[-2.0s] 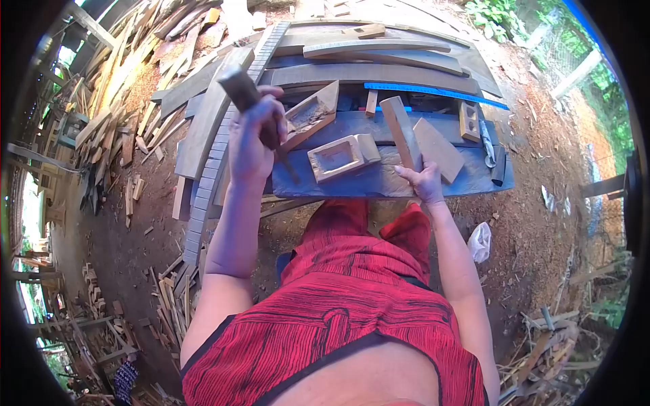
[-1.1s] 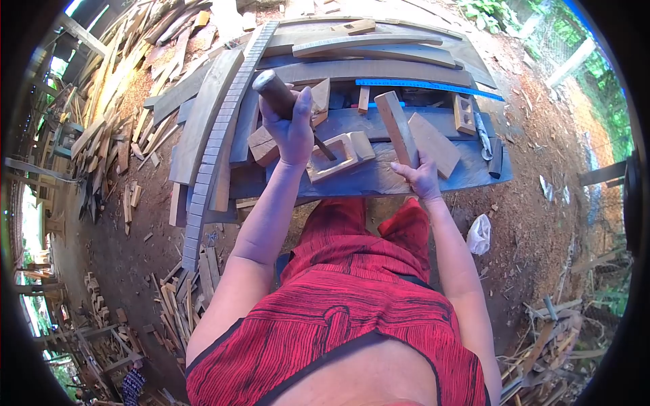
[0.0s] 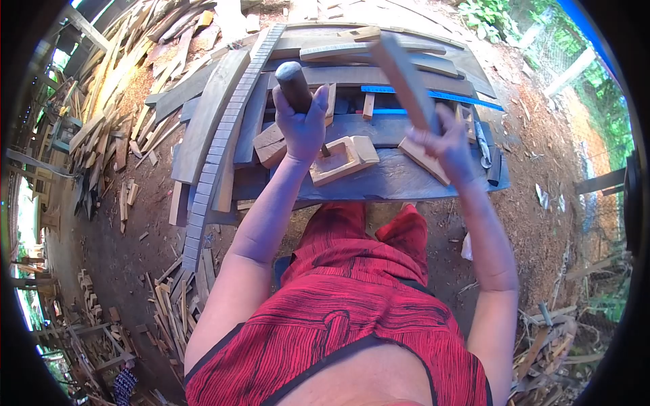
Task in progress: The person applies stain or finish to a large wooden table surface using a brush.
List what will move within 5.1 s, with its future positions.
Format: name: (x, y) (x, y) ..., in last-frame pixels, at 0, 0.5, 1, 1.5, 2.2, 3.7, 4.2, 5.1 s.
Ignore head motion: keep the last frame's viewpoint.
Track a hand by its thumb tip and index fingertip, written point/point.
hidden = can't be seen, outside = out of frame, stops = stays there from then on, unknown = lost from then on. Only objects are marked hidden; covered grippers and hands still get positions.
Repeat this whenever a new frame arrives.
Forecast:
chisel with dark wooden handle: (304, 110) (309, 107) (308, 108) (310, 109) (303, 106) (283, 124) (299, 125) (294, 117)
rectangular wooden mallet stick: (408, 86) (317, 1) (289, 13) (308, 56) (342, 126) (341, 122) (341, 122) (318, 4)
left hand: (321, 91)/(300, 88) (329, 90)/(308, 89) (331, 88)/(309, 88) (332, 91)/(313, 90) (324, 89)/(310, 89) (295, 97)/(286, 109) (322, 107)/(309, 112) (313, 97)/(299, 102)
right hand: (407, 132)/(417, 117) (320, 49)/(351, 33) (295, 70)/(322, 51) (339, 101)/(349, 84) (350, 157)/(360, 140) (354, 162)/(364, 142) (352, 161)/(362, 142) (270, 77)/(282, 19)

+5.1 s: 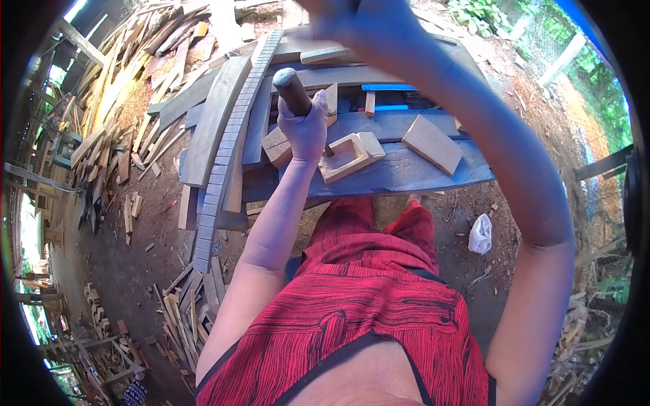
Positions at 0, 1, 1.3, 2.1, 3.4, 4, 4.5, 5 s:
chisel with dark wooden handle: (304, 113) (301, 114) (302, 120) (313, 138) (312, 111) (311, 112) (313, 111) (321, 112)
rectangular wooden mallet stick: (330, 4) (321, 60) (350, 120) (353, 125) (307, 68) (311, 70) (314, 72) (379, 21)
left hand: (320, 93)/(307, 98) (318, 96)/(304, 98) (322, 102)/(307, 106) (337, 123)/(326, 126) (330, 94)/(322, 102) (331, 96)/(320, 101) (332, 94)/(321, 101) (344, 95)/(330, 99)
right hand: (290, 67)/(298, 18) (337, 120)/(343, 102) (358, 159)/(367, 137) (360, 162)/(369, 139) (350, 113)/(349, 78) (311, 45)/(333, 37) (357, 112)/(362, 91) (365, 72)/(374, 53)

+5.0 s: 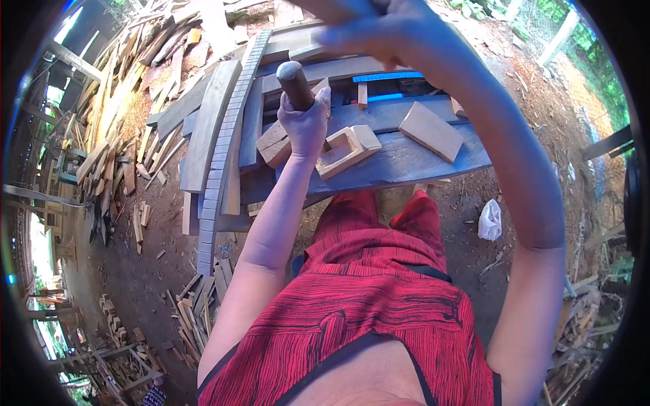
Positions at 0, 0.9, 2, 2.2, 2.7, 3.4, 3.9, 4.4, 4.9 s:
chisel with dark wooden handle: (306, 109) (316, 102) (323, 109) (319, 114) (319, 112) (317, 110) (328, 103) (332, 106) (321, 105)
rectangular wooden mallet stick: (340, 8) (321, 66) (351, 122) (350, 123) (349, 122) (350, 122) (374, 9) (343, 57) (365, 58)
left hand: (327, 90)/(314, 94) (340, 87)/(326, 89) (354, 115)/(341, 111) (344, 102)/(334, 107) (344, 106)/(336, 108) (342, 104)/(333, 110) (355, 98)/(341, 103) (357, 103)/(345, 105) (345, 100)/(334, 105)
right hand: (329, 63)/(342, 42) (362, 106)/(364, 82) (356, 158)/(371, 143) (357, 159)/(372, 144) (356, 159)/(371, 143) (356, 159)/(370, 143) (361, 63)/(370, 43) (384, 102)/(385, 75) (370, 120)/(378, 105)

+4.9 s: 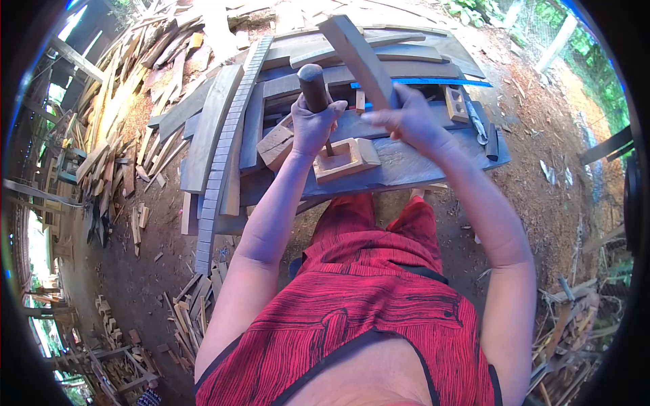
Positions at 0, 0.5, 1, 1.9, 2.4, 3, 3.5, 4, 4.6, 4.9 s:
rectangular wooden mallet stick: (362, 64) (352, 125) (354, 126) (376, 64) (387, 21) (334, 59) (377, 26) (356, 103) (351, 123) (353, 128)
right hand: (365, 122)/(374, 109) (355, 159)/(368, 148) (355, 159)/(368, 148) (374, 106)/(383, 101) (366, 63)/(370, 34) (367, 100)/(372, 80) (364, 64)/(370, 51) (357, 145)/(367, 133) (354, 155)/(365, 140) (359, 161)/(361, 150)

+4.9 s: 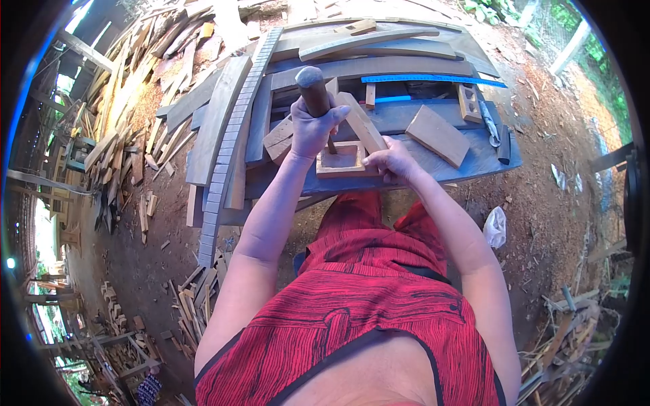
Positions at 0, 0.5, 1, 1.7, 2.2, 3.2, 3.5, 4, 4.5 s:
chisel with dark wooden handle: (320, 111) (299, 122) (303, 128) (295, 130) (294, 131) (284, 121) (282, 121) (278, 132) (293, 125)
rectangular wooden mallet stick: (362, 125) (367, 140) (368, 139) (324, 25) (280, 100) (242, 47) (331, 94) (346, 124) (348, 124)
wooden block with rectangular hollow: (349, 160) (343, 169) (344, 170) (335, 174) (335, 174) (335, 174) (335, 174) (343, 168) (345, 169)
left hand: (347, 109)/(335, 114) (323, 113)/(311, 112) (326, 120)/(315, 120) (319, 121)/(305, 122) (320, 117)/(304, 118) (301, 112)/(289, 109) (298, 107)/(285, 109) (283, 113)/(271, 120) (316, 115)/(305, 119)
right hand: (366, 160)/(369, 148) (358, 174)/(367, 167) (361, 172)/(367, 164) (298, 79)/(296, 33) (332, 131)/(320, 98) (296, 121)/(305, 82) (342, 141)/(355, 121) (353, 162)/(365, 149) (353, 160)/(366, 147)

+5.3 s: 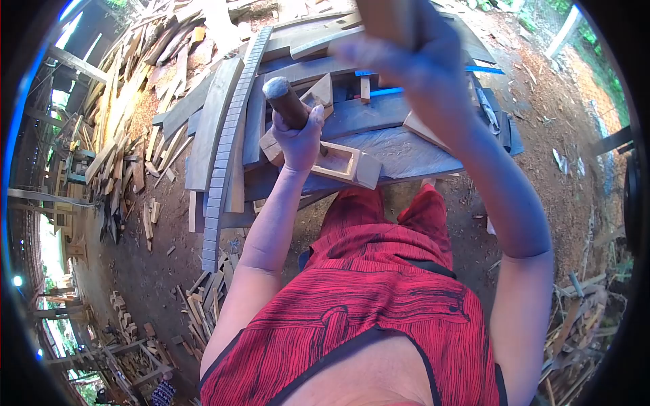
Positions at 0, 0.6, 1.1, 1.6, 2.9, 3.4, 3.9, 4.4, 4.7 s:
chisel with dark wooden handle: (298, 118) (304, 115) (307, 112) (309, 111) (317, 109) (314, 111) (301, 109) (283, 113) (281, 119)
rectangular wooden mallet stick: (388, 20) (301, 48) (309, 60) (316, 71) (392, 14) (327, 72) (343, 65) (349, 124) (352, 124)
left hand: (318, 108)/(306, 110) (328, 109)/(312, 102) (329, 104)/(314, 101) (331, 101)/(315, 97) (339, 107)/(325, 98) (337, 106)/(322, 103) (325, 104)/(311, 102) (299, 98)/(286, 103) (299, 111)/(287, 110)
right hand: (341, 60)/(352, 32) (356, 96)/(356, 68) (332, 52)/(347, 34) (344, 95)/(356, 78) (358, 73)/(370, 59) (351, 122)/(357, 98) (366, 117)/(372, 104) (353, 161)/(364, 147) (353, 162)/(367, 150)

